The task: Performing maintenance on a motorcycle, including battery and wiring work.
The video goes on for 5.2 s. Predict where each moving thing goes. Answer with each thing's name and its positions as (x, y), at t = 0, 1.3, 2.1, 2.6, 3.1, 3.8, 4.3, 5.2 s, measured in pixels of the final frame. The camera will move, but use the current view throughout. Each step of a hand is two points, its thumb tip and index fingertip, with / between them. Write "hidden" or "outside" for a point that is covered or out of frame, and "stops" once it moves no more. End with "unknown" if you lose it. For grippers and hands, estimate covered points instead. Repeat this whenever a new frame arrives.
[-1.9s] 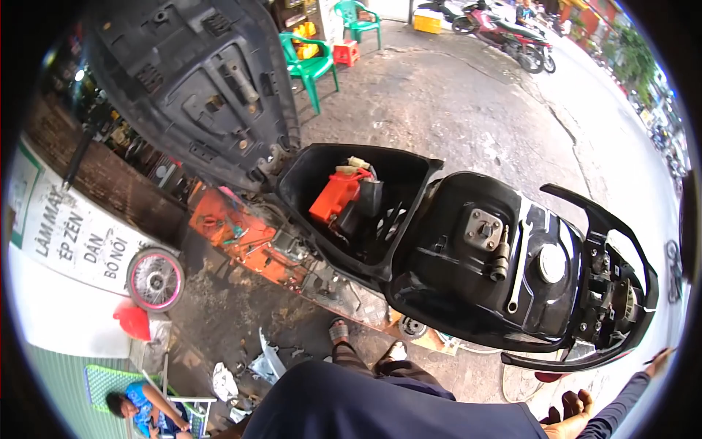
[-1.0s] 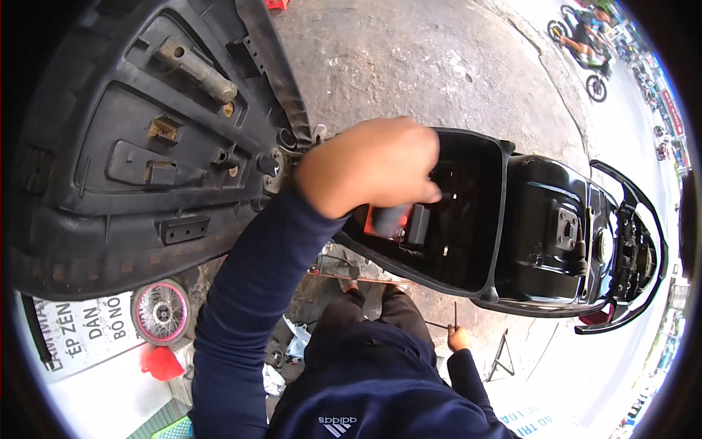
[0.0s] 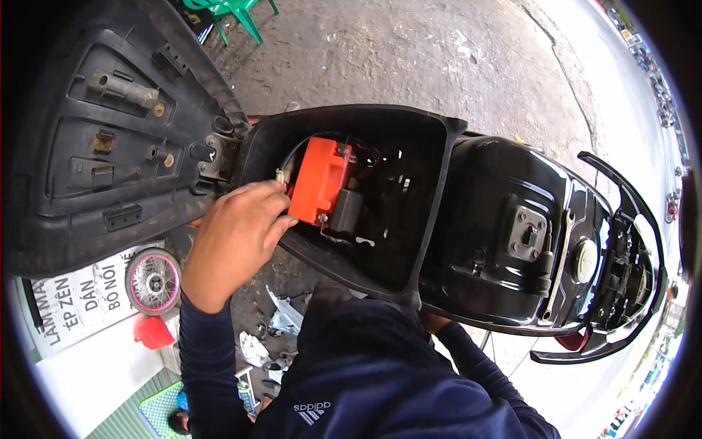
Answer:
silver combination wrench: (557, 267) (557, 267) outside (400, 268) (386, 259) (387, 259) (402, 273) (389, 257)
left hand: (290, 225)/(285, 209) (342, 241)/(343, 236) (394, 354)/(409, 335) (368, 302)/(379, 295) (343, 277)/(363, 268) (329, 297)/(345, 296) (361, 285)/(384, 269) (343, 254)/(352, 232)
right hand: (427, 306)/(428, 299) (546, 345)/(557, 340) outside/(507, 429) (396, 290)/(393, 289) (363, 277)/(365, 269) (371, 279)/(374, 270) (399, 295)/(402, 288) (378, 276)/(375, 268)

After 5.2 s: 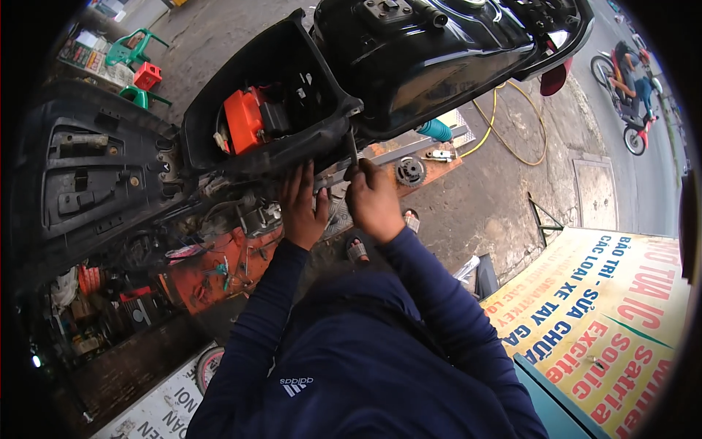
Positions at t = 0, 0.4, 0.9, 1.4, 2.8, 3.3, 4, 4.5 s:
silver combination wrench: (353, 150) (353, 150) (376, 138) (367, 153) (372, 155) (384, 135) (359, 178) (374, 153)
left hand: (323, 187)/(312, 160) (326, 185)/(320, 153) (349, 183)/(359, 136) (337, 184)/(354, 141) (333, 187)/(363, 143) (337, 179)/(363, 129) (331, 182)/(360, 141) (341, 179)/(366, 138)
right hand: (354, 167)/(350, 167) (364, 170)/(356, 171) (401, 159)/(379, 151) (374, 171)/(367, 163) (382, 162)/(386, 182) (402, 134)/(408, 151) (356, 188)/(355, 205) (386, 161)/(387, 185)

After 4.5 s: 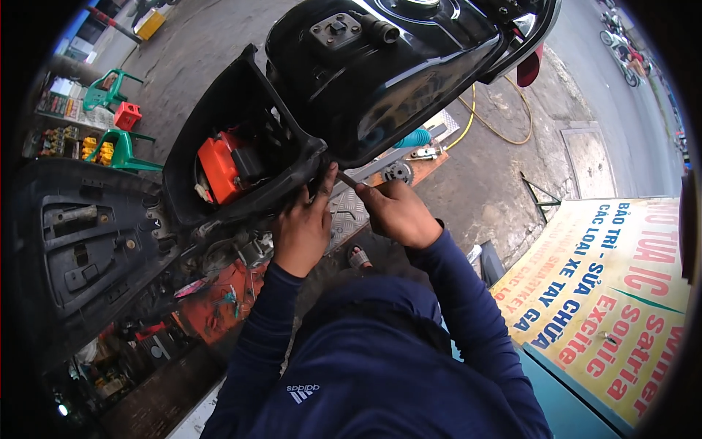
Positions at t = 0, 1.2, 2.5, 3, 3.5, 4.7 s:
silver combination wrench: (349, 181) (353, 174) (382, 221) (532, 129) hidden (290, 39)
left hand: (323, 210)/(338, 168) (316, 209)/(339, 159) (321, 225)/(325, 215) (376, 6)/outside (357, 23)/(316, 30) outside
right hand: (361, 188)/(367, 210) (368, 192)/(367, 182) (396, 229)/(400, 248) (537, 132)/(538, 142) (535, 92)/(538, 97) (292, 33)/(295, 35)

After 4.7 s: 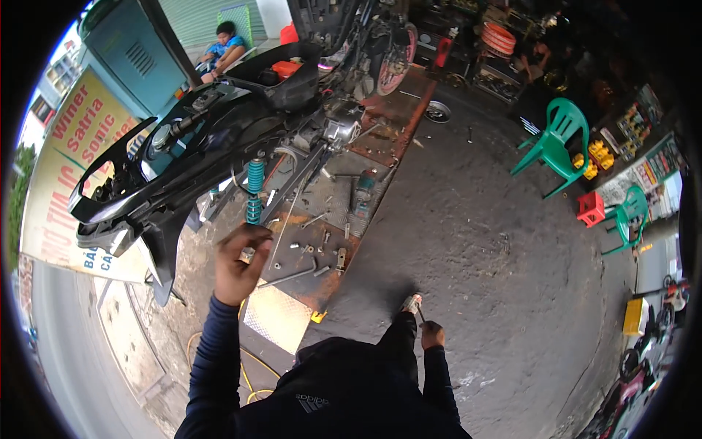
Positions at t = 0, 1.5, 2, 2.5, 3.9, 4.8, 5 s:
silver combination wrench: (421, 315) (291, 132) (297, 135) (308, 132) hidden hidden (305, 130)
left hand: (260, 242)/(260, 237) (288, 134)/(281, 122) (291, 143)/(286, 133) (298, 135)/(296, 122) stops
right hand: (422, 323)/(421, 325) (301, 124)/(303, 134) (304, 132)/(308, 143) (304, 130)/(314, 141) (303, 135)/(304, 147) (302, 133)/(306, 142) (307, 126)/(311, 134)

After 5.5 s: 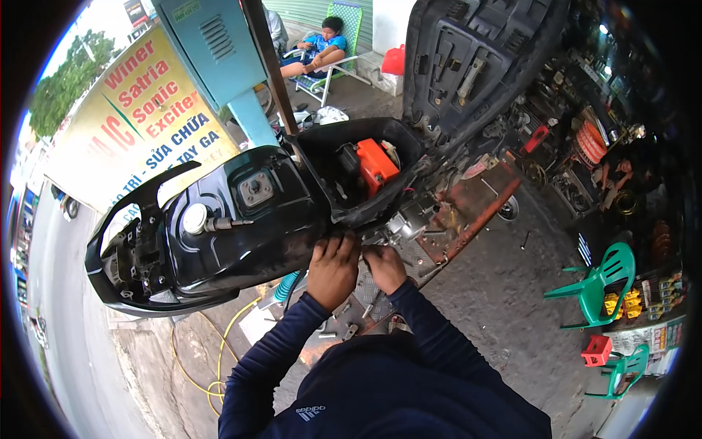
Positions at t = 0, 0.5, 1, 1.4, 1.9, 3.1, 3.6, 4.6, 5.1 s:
left hand: (356, 261)/(357, 241) (355, 261)/(358, 241) (360, 260)/(365, 234) (363, 259)/(366, 233) (355, 261)/(367, 230) (355, 265)/(364, 240) (355, 263)/(363, 240) (354, 262)/(361, 241) (362, 253)/(367, 230)
right hand: (367, 246)/(367, 255) (361, 248)/(360, 260) (371, 242)/(369, 241) (376, 231)/(378, 240) (369, 241)/(368, 254) (359, 246)/(354, 247) (361, 242)/(355, 255) (352, 249)/(344, 247) (365, 230)/(366, 233)

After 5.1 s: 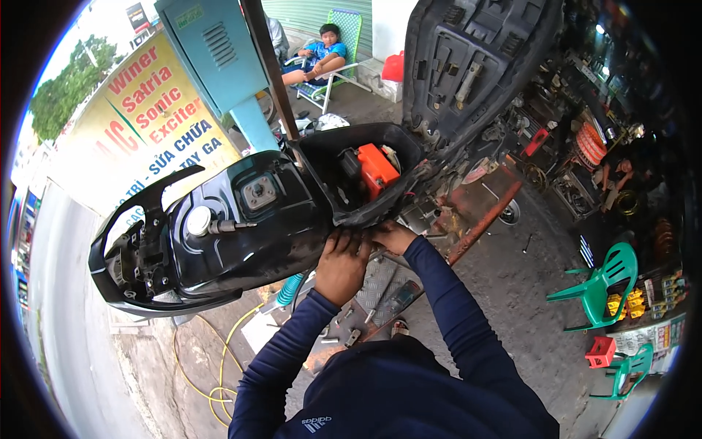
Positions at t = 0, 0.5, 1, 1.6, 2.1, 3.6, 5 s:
left hand: (366, 256)/(370, 233) (363, 262)/(368, 243) (359, 263)/(363, 248) (363, 259)/(369, 238) stops
right hand: (369, 234)/(369, 237) (366, 245)/(366, 248) (362, 251)/(357, 261) (369, 237)/(369, 237) (372, 241)/(369, 250) (377, 232)/(376, 232) (353, 243)/(349, 249)

